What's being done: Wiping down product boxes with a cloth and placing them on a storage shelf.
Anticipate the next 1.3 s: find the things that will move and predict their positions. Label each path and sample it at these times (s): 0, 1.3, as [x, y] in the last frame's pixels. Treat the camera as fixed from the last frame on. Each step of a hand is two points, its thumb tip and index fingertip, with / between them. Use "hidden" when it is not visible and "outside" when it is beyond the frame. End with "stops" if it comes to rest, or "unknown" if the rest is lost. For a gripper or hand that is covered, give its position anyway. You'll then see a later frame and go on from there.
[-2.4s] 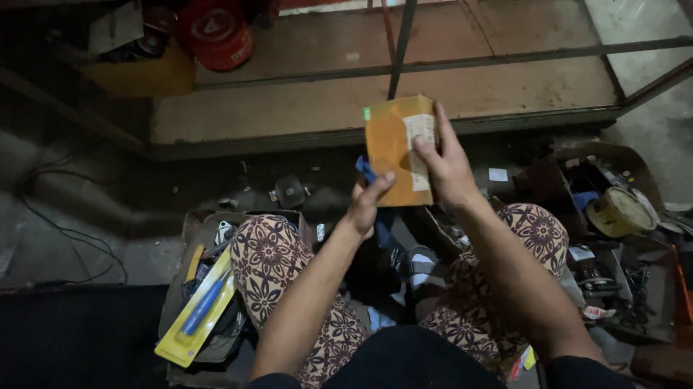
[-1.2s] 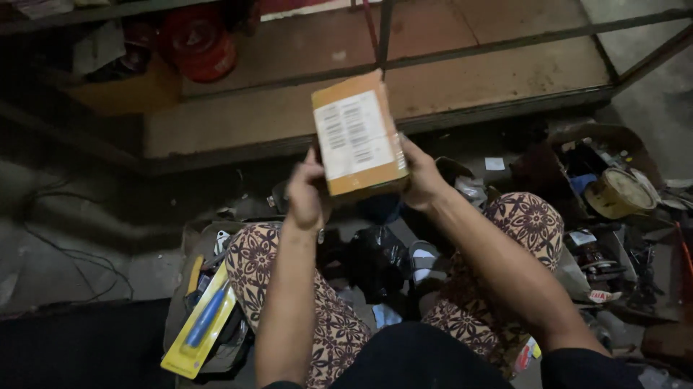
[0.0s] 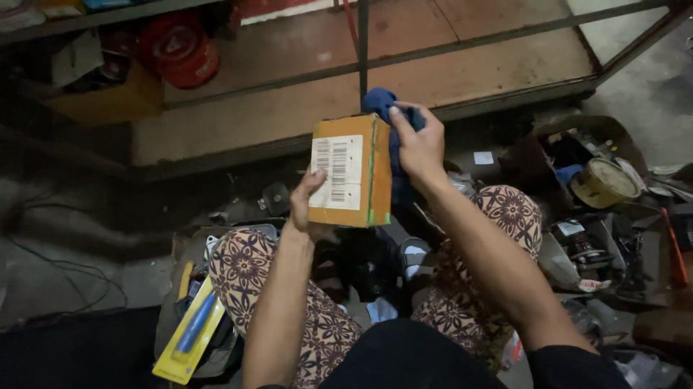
right hand: [394, 112]/[395, 108] [371, 163]/[351, 162]

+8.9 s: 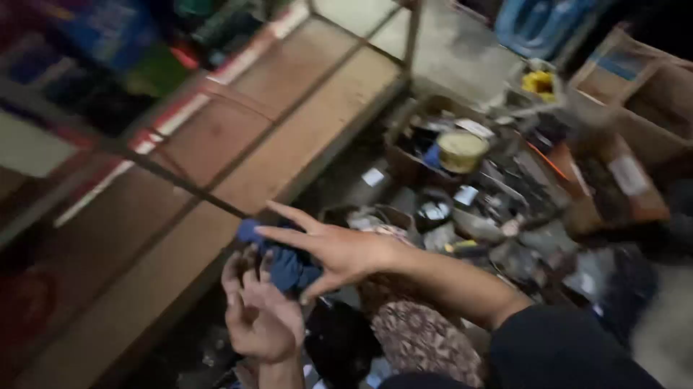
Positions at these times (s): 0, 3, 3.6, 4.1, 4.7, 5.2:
blue cloth: [279, 259] hidden [192, 388] outside outside outside
small white and yellow box: [466, 196] [471, 174] [201, 341] outside [149, 356] outside
right hand: [310, 306]/[265, 227] [472, 187]/[484, 163] [253, 318]/[192, 280] [187, 380]/[134, 337] [206, 353]/[162, 306] [193, 383]/[141, 335]

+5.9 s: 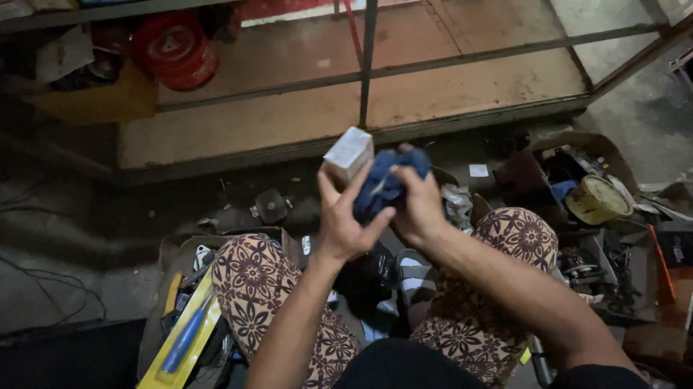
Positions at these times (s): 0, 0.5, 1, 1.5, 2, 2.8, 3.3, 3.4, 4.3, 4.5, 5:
blue cloth: [388, 182] [395, 173] [402, 167] [390, 168] [392, 165] [393, 155] [378, 170] [388, 154] [410, 158] [411, 154] [396, 158]
small white and yellow box: [349, 156] [366, 188] [367, 186] [355, 181] [369, 188] [385, 199] [354, 178] [366, 178] [371, 161] [369, 161] [363, 158]
left hand: [388, 211]/[370, 165] [360, 221]/[370, 209] [366, 212]/[357, 212] [379, 203]/[347, 153] [380, 206]/[360, 160] [392, 220]/[374, 169] [377, 190]/[353, 154] [381, 198]/[352, 154] [364, 171]/[353, 142] [359, 172]/[351, 142] [380, 176]/[341, 140]
right hand: [398, 169]/[402, 146] [382, 193]/[381, 155] [392, 182]/[388, 144] [368, 180]/[382, 141] [387, 181]/[374, 141] [378, 164]/[382, 141] [370, 179]/[363, 149] [383, 164]/[381, 131] [423, 129]/[393, 129] [430, 127]/[390, 130] [398, 157]/[362, 154]

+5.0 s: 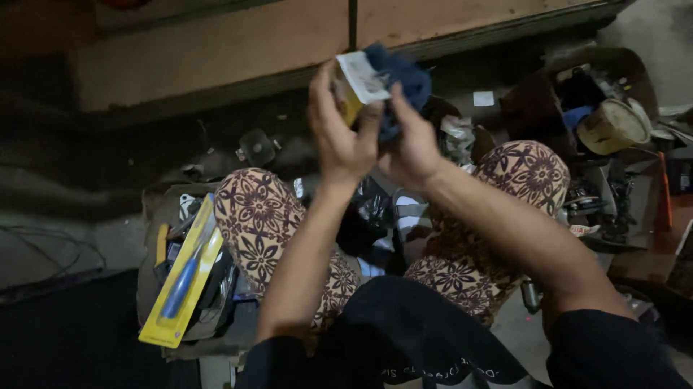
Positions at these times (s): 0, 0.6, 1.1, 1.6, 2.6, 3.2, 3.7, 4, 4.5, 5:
blue cloth: [398, 86] [389, 116] [355, 123] [400, 74] [404, 58] [401, 69] [392, 81] [393, 92] [406, 68] [377, 108]
small white and yellow box: [358, 84] [316, 78] [337, 85] [371, 106] [388, 93] [380, 103] [364, 109] [359, 103] [377, 114] [343, 99]
left hand: [379, 106]/[332, 62] [327, 94]/[307, 66] [298, 93]/[335, 68] [326, 96]/[358, 69] [387, 93]/[381, 77] [355, 91]/[368, 69] [364, 105]/[348, 83] [331, 101]/[335, 91] [358, 103]/[358, 103] [325, 99]/[337, 88]
right hand: [400, 85]/[358, 82] [430, 82]/[382, 75] [345, 153]/[343, 112] [403, 71]/[381, 55] [429, 68]/[399, 60] [401, 66]/[400, 57] [374, 83]/[389, 59] [405, 64]/[397, 52] [408, 67]/[400, 54] [370, 136]/[373, 98]

